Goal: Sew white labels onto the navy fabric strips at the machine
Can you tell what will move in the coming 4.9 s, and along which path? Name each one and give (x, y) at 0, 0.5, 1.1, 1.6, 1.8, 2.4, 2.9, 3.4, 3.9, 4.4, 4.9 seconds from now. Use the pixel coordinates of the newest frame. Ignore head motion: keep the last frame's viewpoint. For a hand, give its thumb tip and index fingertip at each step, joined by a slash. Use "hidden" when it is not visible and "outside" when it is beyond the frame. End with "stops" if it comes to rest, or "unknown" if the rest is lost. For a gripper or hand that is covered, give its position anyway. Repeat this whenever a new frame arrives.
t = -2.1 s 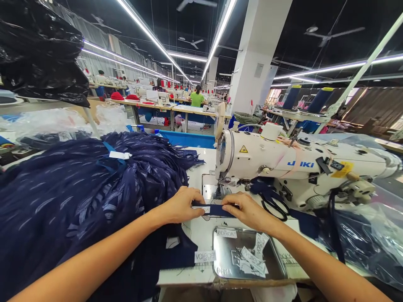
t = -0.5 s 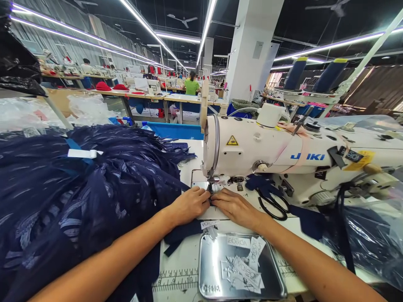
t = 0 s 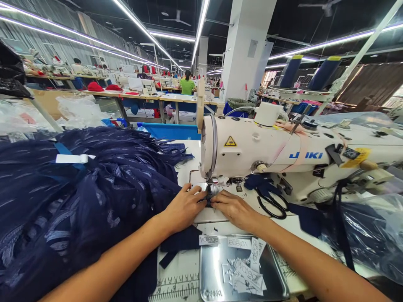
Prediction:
navy fabric strip with small white label: (209, 200) (208, 196) (208, 193) (209, 193) (208, 193) (202, 183) (188, 184) (192, 204) (186, 214) (171, 207) (165, 209)
left hand: (201, 207)/(206, 205) (201, 200)/(206, 199) (201, 195)/(206, 194) (200, 194)/(204, 192) (201, 192)/(205, 190) (195, 189)/(197, 188) (173, 193)/(176, 199) (179, 206)/(188, 213) (170, 221)/(174, 227) (160, 233)/(160, 236) (154, 235)/(157, 235)
right hand: (217, 207)/(210, 209) (218, 202)/(210, 202) (220, 197)/(210, 196) (221, 199)/(211, 195) (221, 198)/(211, 192) (224, 193)/(218, 190) (253, 195)/(253, 199) (224, 196)/(228, 200) (224, 208)/(232, 214) (170, 215)/(177, 224) (163, 216)/(175, 224)

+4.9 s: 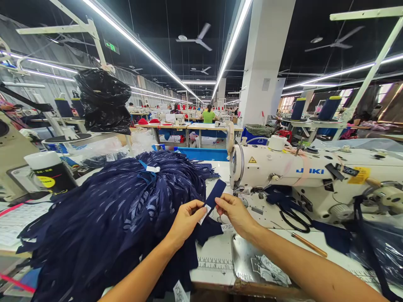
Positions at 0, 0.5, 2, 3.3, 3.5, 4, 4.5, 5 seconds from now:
navy fabric strip with small white label: (214, 196) (210, 196) (238, 205) (234, 210) (235, 210) (235, 211) (228, 212) (226, 210)
navy fabric strip with white brand label: (210, 229) (210, 229) hidden (189, 251) stops
small grey metal blade: (257, 211) (257, 211) (257, 211) (257, 211) (262, 206) (252, 217) (238, 217) (236, 211)
left hand: (210, 209)/(209, 212) (207, 207)/(205, 213) (226, 206)/(228, 209) (220, 214)/(223, 216) (221, 213)/(225, 213) (221, 208)/(223, 211) (217, 208)/(224, 205) (217, 217)/(223, 219)

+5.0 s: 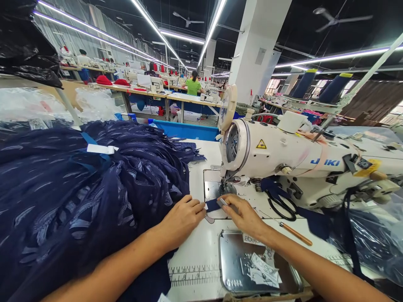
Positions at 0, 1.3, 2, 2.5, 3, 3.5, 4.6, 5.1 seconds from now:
navy fabric strip with small white label: (212, 206) (210, 206) (210, 205) (210, 206) (210, 206) (210, 205) (220, 198) (207, 199)
small grey metal blade: (222, 202) (211, 202) (212, 203) (212, 205) (214, 206) (216, 204) (254, 200) (254, 200)
left hand: (201, 216)/(207, 216) (201, 216)/(206, 214) (201, 216)/(205, 214) (201, 216)/(205, 214) (202, 216)/(205, 214) (201, 217)/(205, 214) (204, 204)/(208, 208) (197, 210)/(198, 212)
right hand: (225, 207)/(227, 213) (214, 205)/(205, 198) (215, 205)/(206, 201) (215, 209)/(205, 202) (219, 212)/(207, 206) (218, 209)/(208, 204) (285, 223)/(280, 222) (244, 234)/(224, 221)

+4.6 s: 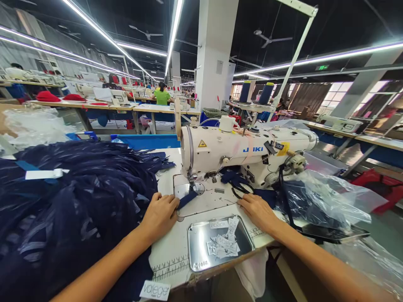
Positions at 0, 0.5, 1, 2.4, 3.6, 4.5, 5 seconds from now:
navy fabric strip with small white label: (186, 199) (168, 201) (156, 202) (156, 204) (156, 209) (158, 227) (174, 220)
left hand: (172, 208)/(176, 211) (157, 213)/(161, 215) (148, 216)/(153, 220) (148, 217)/(153, 221) (148, 217)/(150, 222) (161, 220)/(160, 229) (164, 227)/(163, 234)
right hand: (244, 206)/(241, 207) (201, 222)/(183, 216) (179, 220)/(157, 211) (180, 219)/(154, 212) (174, 221)/(154, 212) (161, 214)/(156, 216) (188, 203)/(197, 218)

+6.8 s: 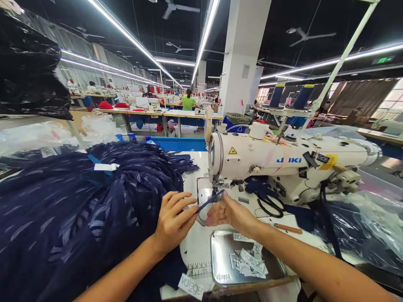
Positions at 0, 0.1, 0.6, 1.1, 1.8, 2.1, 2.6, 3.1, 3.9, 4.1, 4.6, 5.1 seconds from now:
navy fabric strip with small white label: (210, 201) (215, 214) (211, 216) (218, 208) (226, 204) (218, 204) (218, 205) (215, 199) stops
left hand: (194, 212)/(200, 213) (193, 216)/(201, 217) (197, 219)/(200, 212) (199, 211)/(200, 217) (216, 204)/(215, 208) (214, 208)/(212, 210) (213, 210)/(213, 210) (207, 203)/(212, 201) (208, 201)/(211, 199) stops
right hand: (219, 198)/(208, 223) (222, 194)/(213, 219) (220, 214)/(222, 220) (235, 205)/(228, 206) (237, 200)/(231, 200) (224, 208)/(218, 210) (227, 210)/(220, 211) (225, 206)/(217, 204) (224, 203)/(217, 201) (224, 201)/(217, 200) stops

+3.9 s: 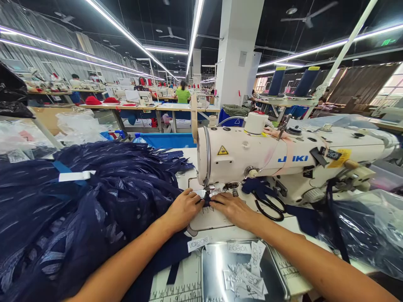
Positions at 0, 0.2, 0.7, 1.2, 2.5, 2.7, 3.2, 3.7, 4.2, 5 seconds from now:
navy fabric strip with small white label: (207, 200) (207, 201) (206, 201) (207, 200) (192, 187) (189, 190) (188, 214) (188, 222) (178, 212) (163, 221)
left hand: (199, 206)/(204, 204) (199, 206)/(203, 202) (199, 205)/(203, 202) (199, 205)/(203, 200) (178, 194)/(181, 198) (175, 192)/(178, 198) (175, 210)/(183, 207) (172, 222)/(182, 220) (163, 231)/(168, 228) (152, 254)/(155, 257)
right hand: (218, 208)/(210, 206) (218, 206)/(210, 205) (218, 206)/(209, 205) (219, 206)/(208, 202) (250, 201)/(247, 202) (260, 208)/(259, 211) (227, 203)/(232, 206) (212, 213)/(220, 219) (178, 218)/(183, 228) (161, 233)/(171, 243)

